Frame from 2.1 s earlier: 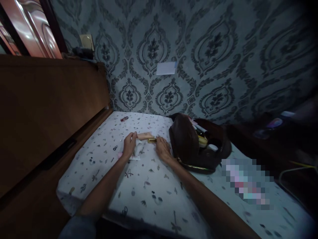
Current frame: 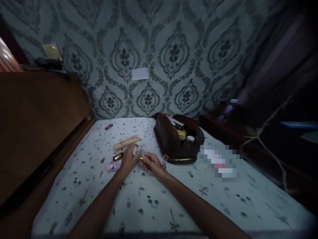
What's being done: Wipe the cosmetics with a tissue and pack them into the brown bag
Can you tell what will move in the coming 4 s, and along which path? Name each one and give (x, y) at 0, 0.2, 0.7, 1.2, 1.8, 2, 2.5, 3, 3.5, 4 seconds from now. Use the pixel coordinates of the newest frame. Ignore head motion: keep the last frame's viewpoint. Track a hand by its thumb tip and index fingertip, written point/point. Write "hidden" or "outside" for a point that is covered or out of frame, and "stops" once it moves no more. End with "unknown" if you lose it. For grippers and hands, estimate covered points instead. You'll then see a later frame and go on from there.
gold cosmetic tube: (142, 159) (138, 162) (139, 153) (146, 148) (142, 153) (140, 156) (139, 152) (140, 149) (147, 152) (142, 153)
left hand: (140, 150)/(139, 148) (135, 145)/(135, 148) (134, 145)/(135, 146) (143, 155)/(145, 152) (142, 150)/(140, 146) (136, 147)/(137, 150) (133, 144)/(136, 152) (145, 153)/(144, 151) (145, 150)/(143, 154) (134, 142)/(137, 149)
right hand: (141, 155)/(143, 161) (138, 159)/(140, 163) (140, 156)/(142, 159) (144, 154)/(144, 155) (143, 154)/(144, 164) (139, 158)/(141, 161) (141, 154)/(141, 161) (144, 152)/(147, 161) (148, 149)/(146, 150) (148, 150)/(146, 148)

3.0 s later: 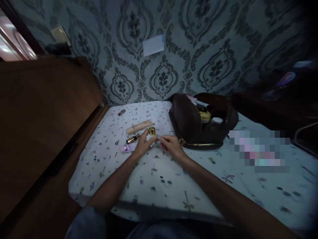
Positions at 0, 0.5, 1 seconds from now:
gold cosmetic tube: (153, 132) (160, 135) (155, 135)
left hand: (158, 135)/(157, 134) (158, 133)/(157, 137) (146, 124)/(149, 132)
right hand: (156, 135)/(160, 144) (161, 132)/(159, 133) (162, 132)/(159, 130)

